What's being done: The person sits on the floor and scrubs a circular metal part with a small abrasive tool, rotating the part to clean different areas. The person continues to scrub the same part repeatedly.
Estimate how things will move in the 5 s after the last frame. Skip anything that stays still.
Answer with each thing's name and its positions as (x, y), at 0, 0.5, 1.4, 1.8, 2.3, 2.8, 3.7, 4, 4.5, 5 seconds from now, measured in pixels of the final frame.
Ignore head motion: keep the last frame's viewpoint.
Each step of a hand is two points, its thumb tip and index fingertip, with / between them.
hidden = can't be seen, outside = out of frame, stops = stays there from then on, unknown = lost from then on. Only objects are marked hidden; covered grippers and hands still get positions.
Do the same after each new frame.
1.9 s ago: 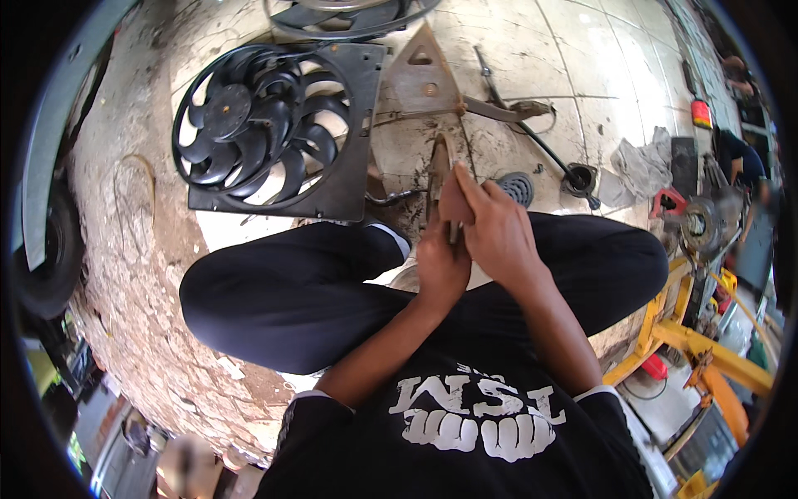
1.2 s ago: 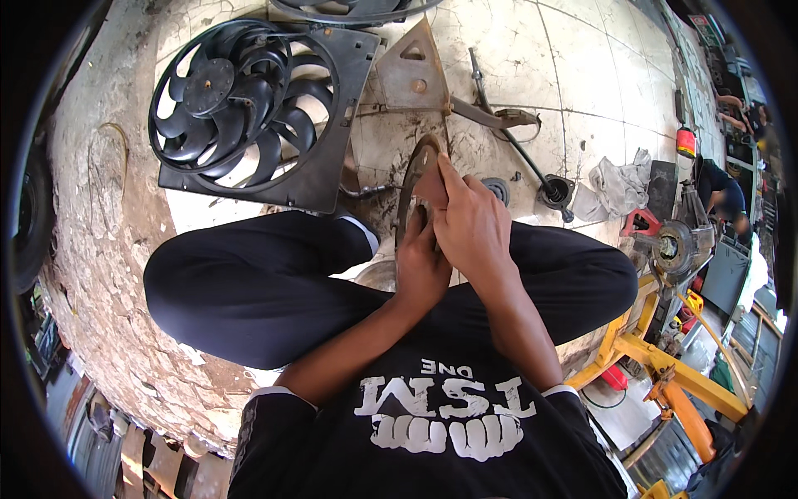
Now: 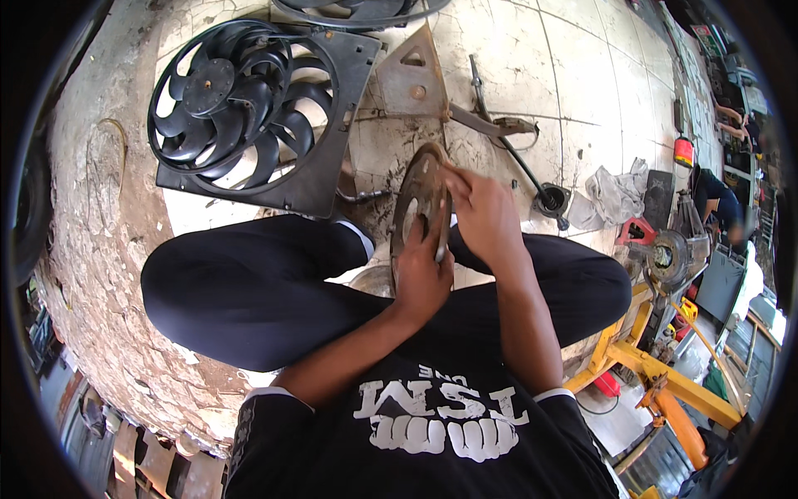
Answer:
round rusty metal disc: (421, 210) (423, 211) (415, 201) (417, 203) (416, 203) (419, 202) (422, 206) (421, 206) (421, 192) (421, 216)
folded brown sandpaper: (451, 182) (452, 173) (438, 220) (436, 215) (435, 210) (437, 204) (449, 180) (450, 187) (526, 175) (563, 204)
left hand: (444, 253)/(441, 205) (440, 258)/(436, 206) (436, 245)/(430, 208) (445, 247)/(440, 216) (448, 248)/(443, 221) (449, 245)/(444, 214) (432, 254)/(435, 211) (431, 255)/(434, 205) (438, 226)/(405, 175) (423, 215)/(443, 173)
right hand: (447, 176)/(445, 169) (446, 166)/(446, 166) (449, 225)/(442, 188) (452, 216)/(445, 187) (447, 218)/(443, 181) (447, 213)/(446, 180) (445, 189)/(436, 174) (450, 197)/(443, 175) (537, 173)/(497, 156) (570, 202)/(539, 173)

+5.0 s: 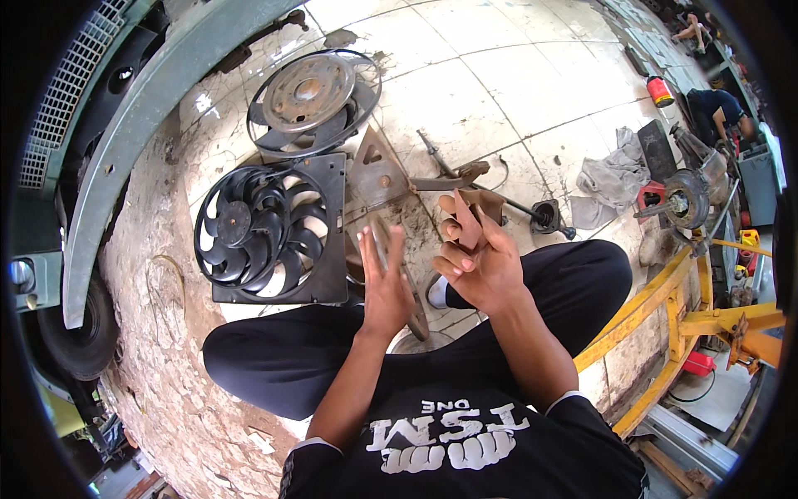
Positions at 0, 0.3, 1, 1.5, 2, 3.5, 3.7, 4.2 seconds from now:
round rusty metal disc: (399, 277) (401, 270) (399, 267) (394, 269) (401, 266) (408, 282) (403, 275) (404, 255)
folded brown sandpaper: (475, 215) (512, 180) (449, 216) (447, 220) (453, 221) (454, 240) (464, 241) (464, 241)
left hand: (403, 276)/(399, 238) (419, 268)/(437, 251) (442, 247)/(431, 242) (426, 247)/(421, 232) (446, 245)/(434, 233) (407, 249)/(410, 225) (390, 242)/(390, 234) (408, 265)/(396, 250)
right hand: (481, 210)/(441, 203) (520, 180)/(474, 179) (443, 227)/(445, 222) (448, 239)/(446, 227) (452, 236)/(450, 232) (441, 249)/(435, 235) (444, 248)/(442, 233) (437, 250)/(441, 229)

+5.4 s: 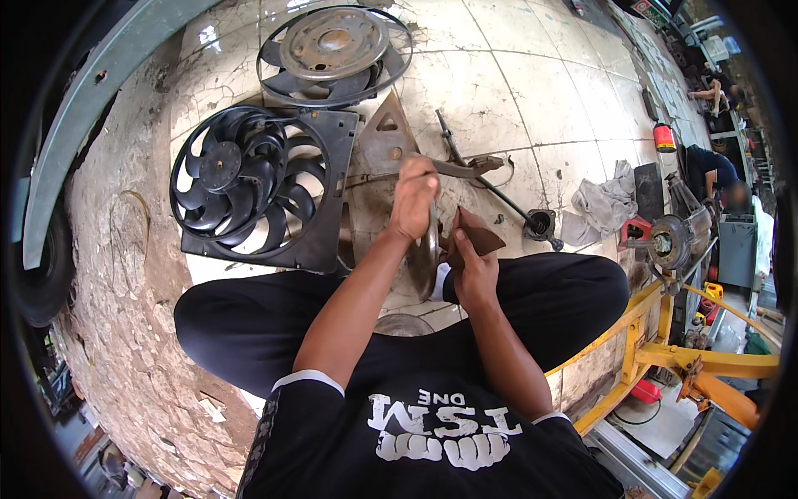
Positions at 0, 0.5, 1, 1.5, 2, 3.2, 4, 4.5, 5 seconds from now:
round rusty metal disc: (424, 237) (411, 230) (412, 236) (433, 256) (442, 242) (452, 245) (450, 247) (448, 246) (446, 238)
folded brown sandpaper: (476, 233) (483, 231) (503, 227) (493, 236) (483, 241) (485, 228) (469, 261) (471, 242) (464, 246)
left hand: (433, 181)/(436, 192) (422, 193)/(408, 200) (423, 247)/(422, 220) (444, 260)/(425, 253) (440, 270)/(434, 235) (460, 282)/(465, 251) (453, 284)/(457, 253) (459, 285)/(462, 256) (455, 275)/(456, 249)
right hand: (458, 234)/(456, 216) (467, 223)/(473, 207) (490, 220)/(489, 206) (477, 236)/(476, 220) (459, 244)/(459, 225) (474, 230)/(477, 231) (464, 249)/(468, 260) (465, 238)/(472, 251) (459, 239)/(465, 252)

